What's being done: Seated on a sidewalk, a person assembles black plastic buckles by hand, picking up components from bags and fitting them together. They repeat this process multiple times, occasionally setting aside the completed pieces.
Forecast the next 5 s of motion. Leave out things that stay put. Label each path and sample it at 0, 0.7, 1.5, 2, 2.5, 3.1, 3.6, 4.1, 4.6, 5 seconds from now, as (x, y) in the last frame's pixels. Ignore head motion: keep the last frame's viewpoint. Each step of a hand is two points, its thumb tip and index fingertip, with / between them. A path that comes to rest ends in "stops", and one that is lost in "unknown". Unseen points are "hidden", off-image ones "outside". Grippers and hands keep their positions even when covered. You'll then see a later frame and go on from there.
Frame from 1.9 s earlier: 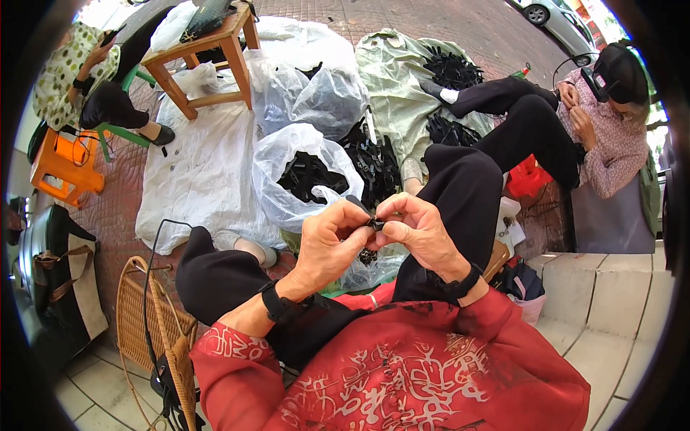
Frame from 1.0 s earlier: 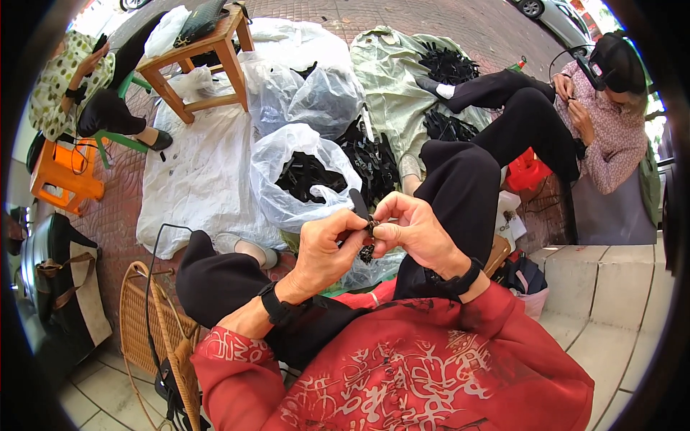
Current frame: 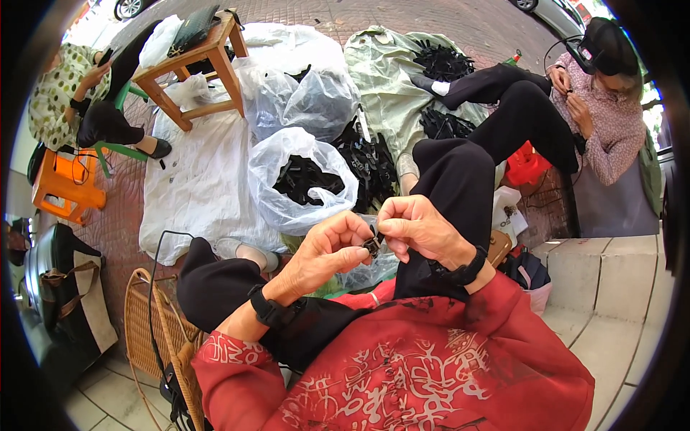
black strap with buckle: (373, 239) (374, 236) (379, 237) (382, 238) (382, 235) (376, 242) (379, 244) (371, 253) stops
left hand: (367, 253)/(368, 239) (376, 251)/(368, 248) (388, 266)/(375, 267) (380, 241)/(379, 238) (378, 240)/(375, 246) (367, 260)/(364, 247) (360, 254)/(364, 257) (364, 255)/(361, 257) (358, 242)/(362, 252) (363, 250)/(363, 257)
right hand: (384, 223)/(385, 228) (378, 240)/(386, 253) (382, 235)/(376, 246) (396, 237)/(401, 249) (396, 225)/(383, 230) (388, 238)/(375, 232) (395, 230)/(385, 232) (377, 248)/(373, 249) (380, 243)/(376, 240) (377, 241)/(374, 244)

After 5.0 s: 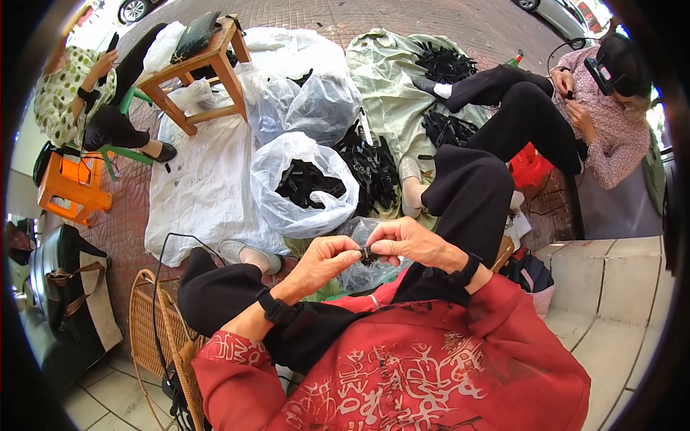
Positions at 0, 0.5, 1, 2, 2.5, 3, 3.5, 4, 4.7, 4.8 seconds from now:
black strap with buckle: (367, 253) (366, 250) (367, 252) (343, 186) (379, 168) hidden hidden hidden hidden hidden
left hand: (359, 254)/(360, 261) (358, 248)/(361, 253) (360, 254)/(362, 257) (347, 250)/(347, 244) (348, 253)/(349, 247) (353, 254)/(352, 248) (349, 255)/(348, 253) (349, 256)/(347, 253) (317, 211)/(314, 192) (321, 218)/(322, 201)
right hand: (373, 245)/(371, 248) (371, 244)/(373, 249) (373, 250)/(374, 252) (352, 188)/(353, 190) (386, 173)/(386, 174) (336, 193)/(330, 191) (334, 214)/(333, 211) (335, 214)/(332, 214) (343, 213)/(345, 213) (341, 213)/(343, 215)

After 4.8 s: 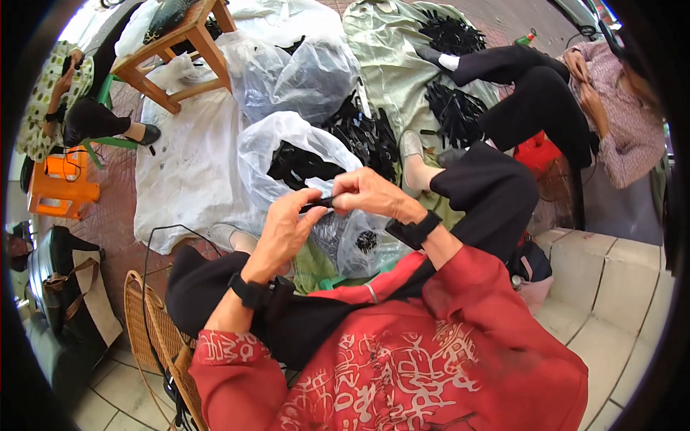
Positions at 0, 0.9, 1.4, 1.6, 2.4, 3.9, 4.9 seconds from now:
black strap: (322, 201) (318, 202) (304, 205) (311, 221) (331, 245) (337, 248) (366, 232)
small black plastic buckle: hidden hidden hidden (355, 210) (362, 209) (355, 234) (354, 231)
left hand: (316, 211)/(317, 191) (313, 214)/(315, 194) (305, 203)/(305, 193) (316, 214)/(318, 207) (339, 233)/(343, 233) (345, 237)/(348, 231) (346, 226)/(349, 225)
right hand: (338, 204)/(340, 206) (363, 245)/(358, 240) (358, 229)/(359, 227) (361, 208)/(352, 205) (370, 214)/(367, 205) (358, 241)/(348, 229) (357, 247)/(354, 226)

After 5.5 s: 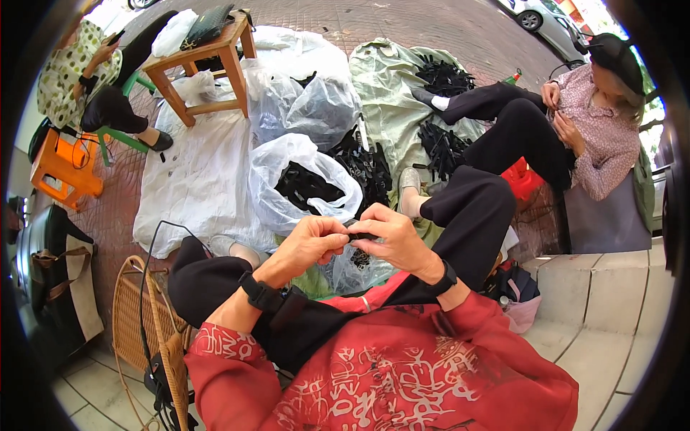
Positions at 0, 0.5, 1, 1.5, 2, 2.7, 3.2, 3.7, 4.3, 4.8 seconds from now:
black strap: (361, 234) (369, 235) (364, 240) (364, 246) (372, 248) (370, 244) (367, 246) (369, 252) stops
small black plastic buckle: (350, 236) (360, 238) (355, 242) (355, 248) (358, 254) (356, 247) (354, 249) (357, 255) (356, 257) (353, 253)
left hand: (347, 237)/(348, 243) (348, 243)/(351, 246) (356, 245)/(356, 248) (354, 248)/(356, 252) (354, 255)/(352, 260) (350, 251)/(347, 256) (345, 249)/(348, 250) (351, 255)/(352, 258) (344, 259)/(351, 258) (349, 253)/(352, 255)
right hand: (359, 245)/(354, 228) (366, 247)/(362, 231) (366, 250)/(358, 234) (364, 253)/(359, 240) (368, 257)/(363, 246) (366, 249)/(366, 238) (362, 256)/(358, 240) (362, 262)/(361, 245) (369, 261)/(363, 250) (363, 256)/(360, 246)

